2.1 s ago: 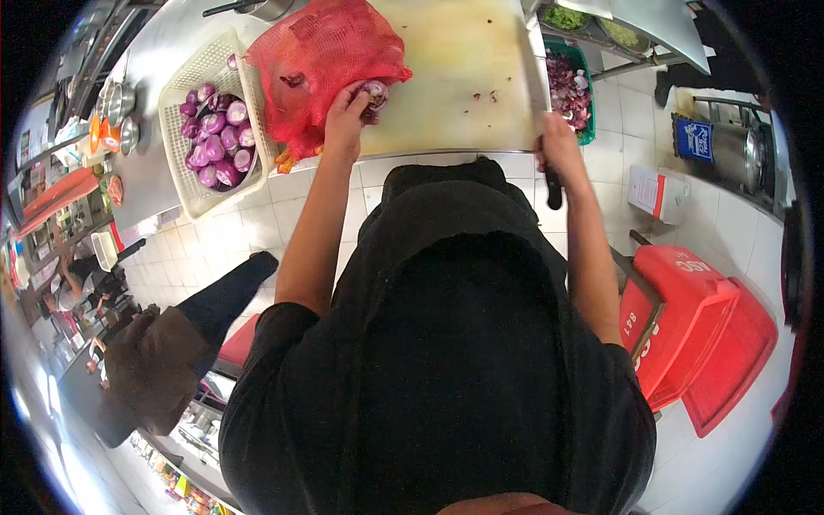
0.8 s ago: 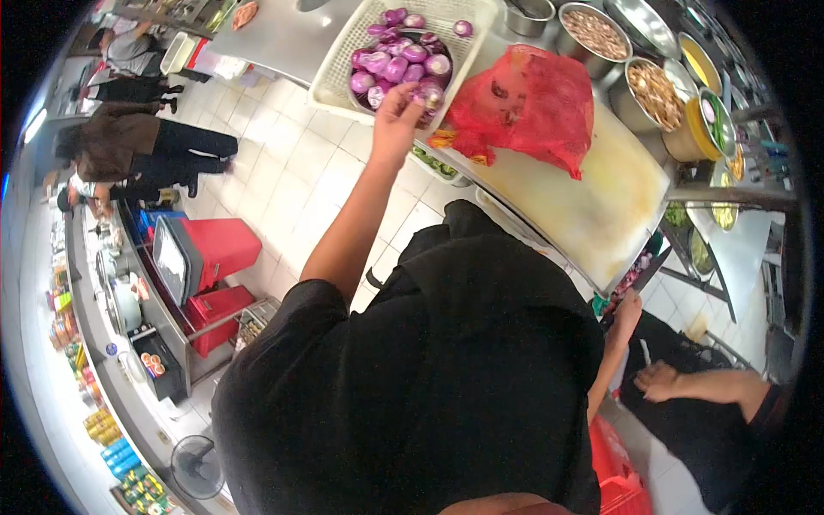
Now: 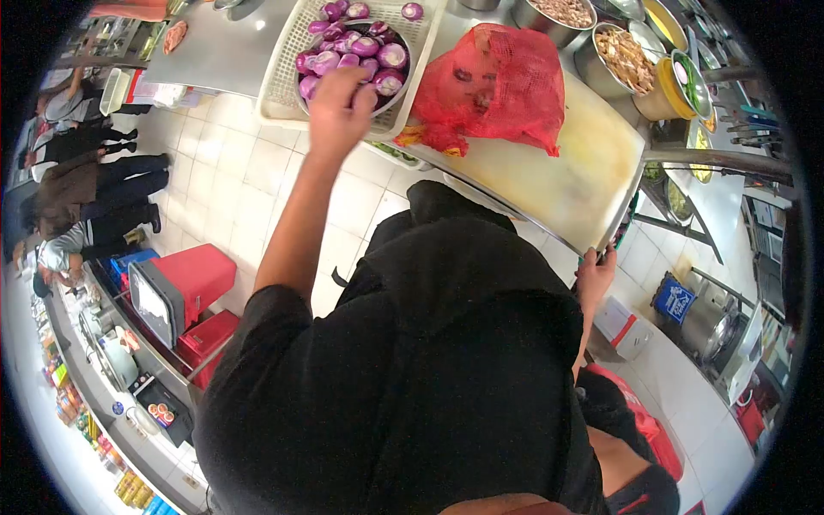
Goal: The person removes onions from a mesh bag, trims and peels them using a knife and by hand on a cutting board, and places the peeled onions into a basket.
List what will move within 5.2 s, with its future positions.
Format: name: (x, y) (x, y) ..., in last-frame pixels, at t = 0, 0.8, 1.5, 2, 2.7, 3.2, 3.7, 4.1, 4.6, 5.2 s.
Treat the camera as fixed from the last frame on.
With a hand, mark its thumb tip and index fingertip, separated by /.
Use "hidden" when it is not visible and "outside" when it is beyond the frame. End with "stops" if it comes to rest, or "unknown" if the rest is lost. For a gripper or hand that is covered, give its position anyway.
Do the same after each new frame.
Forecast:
large kitchen knife with black handle: (608, 239) (599, 230) (591, 216) (601, 221) (602, 203) (593, 202) (602, 202) (607, 207) (605, 199) (604, 197)
small red onion: (362, 90) (485, 99) (575, 194) (582, 195) (580, 193) (582, 197) (575, 188) stops
left hand: (370, 87)/(367, 72) (496, 113)/(490, 83) (573, 196)/(581, 182) (588, 207)/(586, 192) (585, 203)/(583, 188) (575, 201)/(583, 187) (578, 193)/(574, 180) (578, 187)/(568, 176) (584, 188)/(572, 182) (586, 190)/(575, 182)
right hand: (591, 250)/(600, 242) (581, 258)/(579, 260) (583, 255)/(599, 228) (588, 266)/(607, 237) (591, 256)/(605, 222) (585, 235)/(599, 206) (592, 240)/(607, 212) (594, 258)/(610, 225) (592, 254)/(606, 220) (594, 251)/(604, 214)

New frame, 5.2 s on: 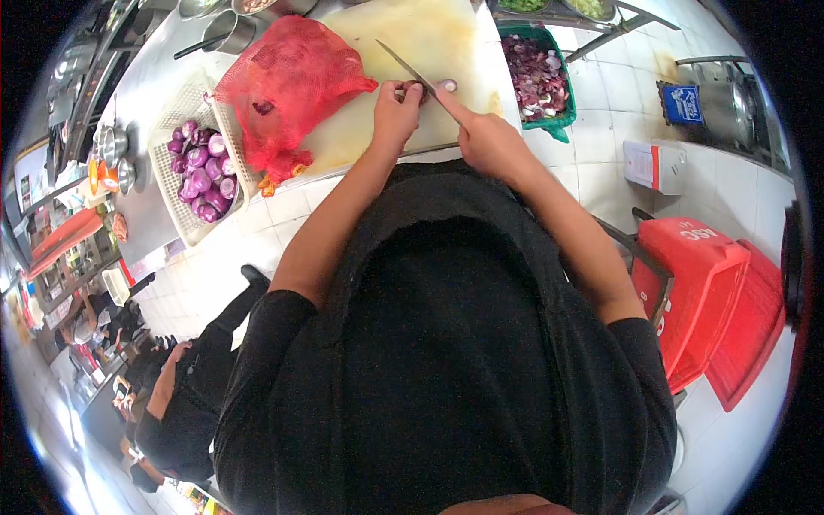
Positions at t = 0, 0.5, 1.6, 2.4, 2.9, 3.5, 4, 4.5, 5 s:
large kitchen knife with black handle: (421, 80) (429, 82) (437, 78) (369, 113) (350, 123) (398, 82) (407, 104) (413, 87) (368, 131)
small red onion: (412, 93) (415, 92) (379, 92) (390, 94) (396, 106) (419, 127) (413, 134) (404, 129) (403, 123)
left hand: (420, 86)/(410, 89) (424, 91)/(414, 91) (361, 94)/(368, 74) (365, 90)/(378, 78) (393, 116)/(394, 92) (409, 122)/(416, 108) (406, 134)/(409, 114) (393, 127)/(402, 109) (396, 118)/(402, 110)
right hand: (466, 133)/(441, 93) (468, 129)/(446, 91) (472, 125)/(459, 83) (426, 141)/(434, 87) (410, 150)/(415, 103) (438, 102)/(434, 99) (438, 114)/(426, 121) (446, 105)/(434, 120) (414, 144)/(417, 108)

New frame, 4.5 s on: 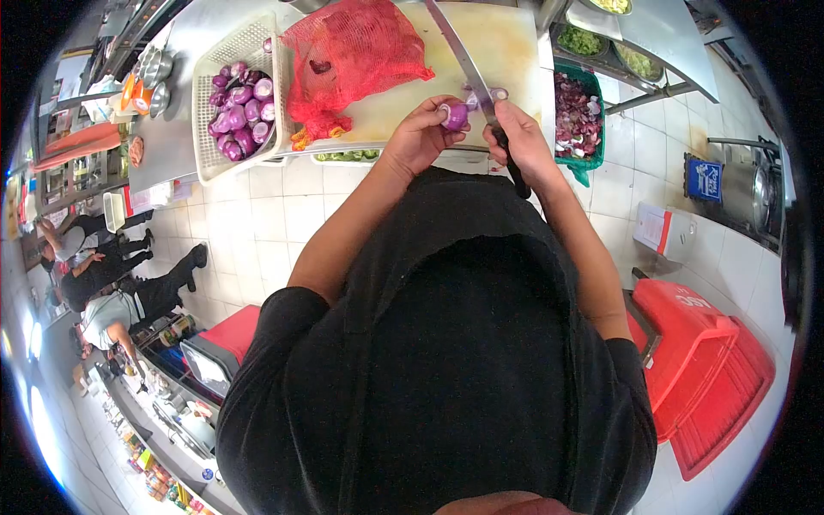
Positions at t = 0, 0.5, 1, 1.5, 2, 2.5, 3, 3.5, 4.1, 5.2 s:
large kitchen knife with black handle: (474, 80) (418, 109) (431, 84) (418, 89) (414, 108) (447, 77) (415, 113) (428, 95) (447, 80) (520, 82)
small red onion: (453, 116) (451, 113) (449, 120) (444, 123) (445, 119) (448, 117) (445, 125) (448, 121) (452, 118) (423, 112)
left hand: (444, 110)/(455, 98) (446, 106)/(453, 102) (445, 116)/(452, 105) (448, 110)/(453, 99) (447, 110)/(454, 95) (451, 119)/(450, 98) (450, 117)/(454, 105) (453, 122)/(455, 109) (453, 122)/(455, 98) (424, 117)/(420, 99)
right hand: (499, 103)/(483, 114) (458, 132)/(469, 102) (465, 116)/(463, 112) (462, 118)/(467, 93) (461, 129)/(458, 102) (479, 109)/(470, 101) (461, 135)/(457, 107) (473, 123)/(474, 99) (480, 109)/(477, 102) (531, 88)/(517, 95)

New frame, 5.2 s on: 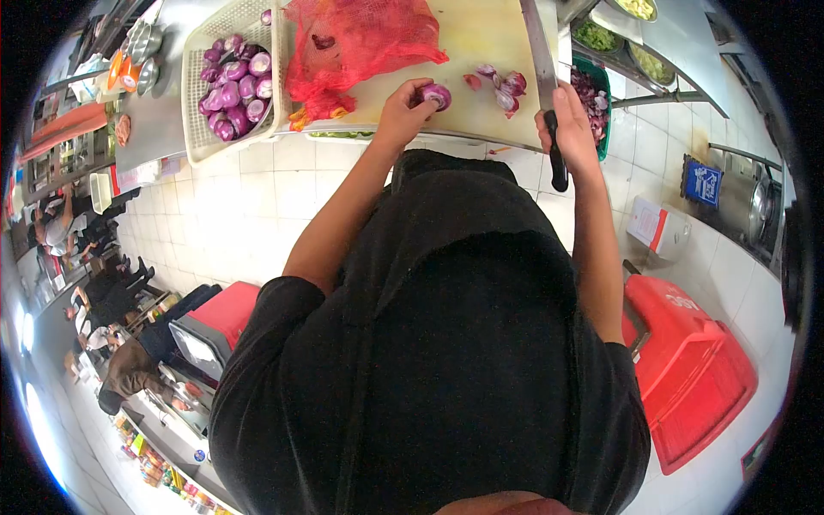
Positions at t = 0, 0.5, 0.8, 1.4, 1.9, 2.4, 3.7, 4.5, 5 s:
large kitchen knife with black handle: (545, 80) (515, 123) (568, 121) (521, 103) (524, 108) (530, 112) (566, 95) (522, 100) (520, 94)
small red onion: (435, 98) (400, 95) (387, 99) (227, 115) hidden hidden hidden hidden hidden
large red onion: hidden hidden hidden hidden hidden hidden hidden (463, 73) (482, 79)
left hand: (436, 104)/(432, 84) (402, 100)/(396, 83) (389, 106)/(379, 84) (232, 120)/(218, 104) (251, 95)/(243, 82) (358, 37)/(361, 21) (380, 45)/(371, 33) (468, 79)/(455, 56) (487, 83)/(477, 68)
right hand: (556, 89)/(539, 92) (533, 147)/(525, 159) (579, 133)/(570, 147) (532, 122)/(523, 136) (532, 120)/(521, 134) (539, 122)/(526, 134) (572, 133)/(567, 139) (535, 145)/(537, 143) (528, 147)/(539, 107)

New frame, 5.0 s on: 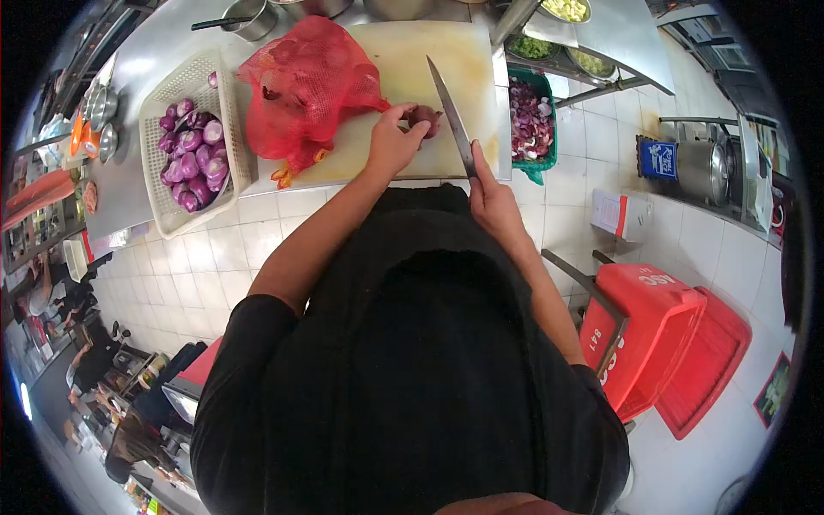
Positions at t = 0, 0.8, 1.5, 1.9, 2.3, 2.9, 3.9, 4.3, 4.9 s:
large kitchen knife with black handle: (458, 133) (442, 117) (437, 116) (433, 108) (442, 120) (454, 125) (443, 122) (438, 115) (436, 116)
left hand: (427, 125)/(416, 111) (434, 129)/(419, 114) (432, 129)/(416, 117) (433, 129)/(418, 116) (412, 131)/(404, 115) (413, 119)/(401, 105) (428, 124)/(410, 109) (427, 118)/(409, 105) (405, 112)/(396, 97)
right hand: (473, 183)/(478, 142) (464, 169)/(461, 128) (463, 171)/(457, 129) (462, 167)/(453, 125) (462, 161)/(456, 127) (475, 168)/(472, 131) (471, 174)/(458, 133) (458, 160)/(451, 120) (458, 156)/(450, 118)

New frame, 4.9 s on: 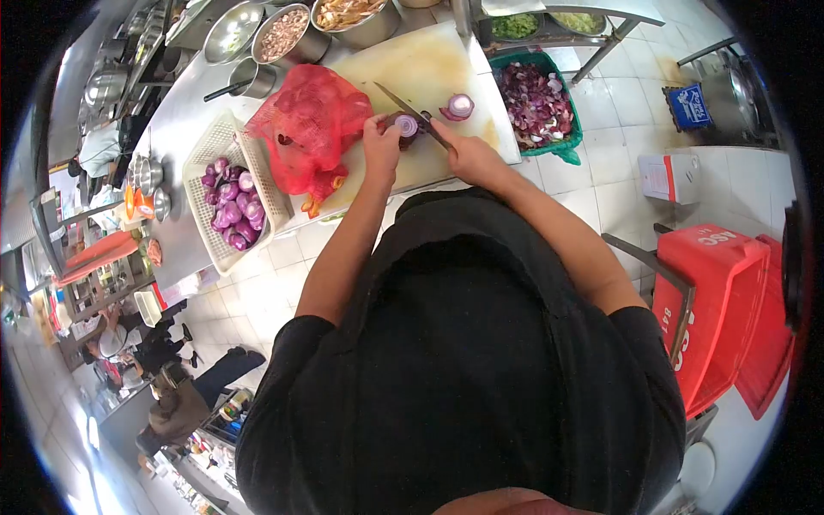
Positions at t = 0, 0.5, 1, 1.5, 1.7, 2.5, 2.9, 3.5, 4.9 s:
large kitchen knife with black handle: (420, 121) (443, 102) (440, 93) (417, 98) (409, 104) (413, 93) (432, 87) (413, 123) (431, 100)
large red onion: (403, 127) (394, 136) (430, 149) (393, 132) (395, 128) (398, 135) (402, 140) (412, 154) (398, 161)
left hand: (395, 126)/(386, 115) (386, 141)/(382, 118) (425, 155)/(413, 118) (377, 126)/(400, 124) (383, 121)/(404, 120) (382, 125)/(404, 125) (385, 128)/(404, 118) (400, 143)/(411, 130) (389, 156)/(393, 141)
right hand: (452, 152)/(434, 119) (445, 122)/(459, 139) (431, 123)/(435, 116) (435, 116)/(429, 134) (433, 118)/(415, 112) (436, 107)/(447, 141) (449, 89)/(450, 128) (434, 118)/(442, 152) (439, 102)/(444, 98)

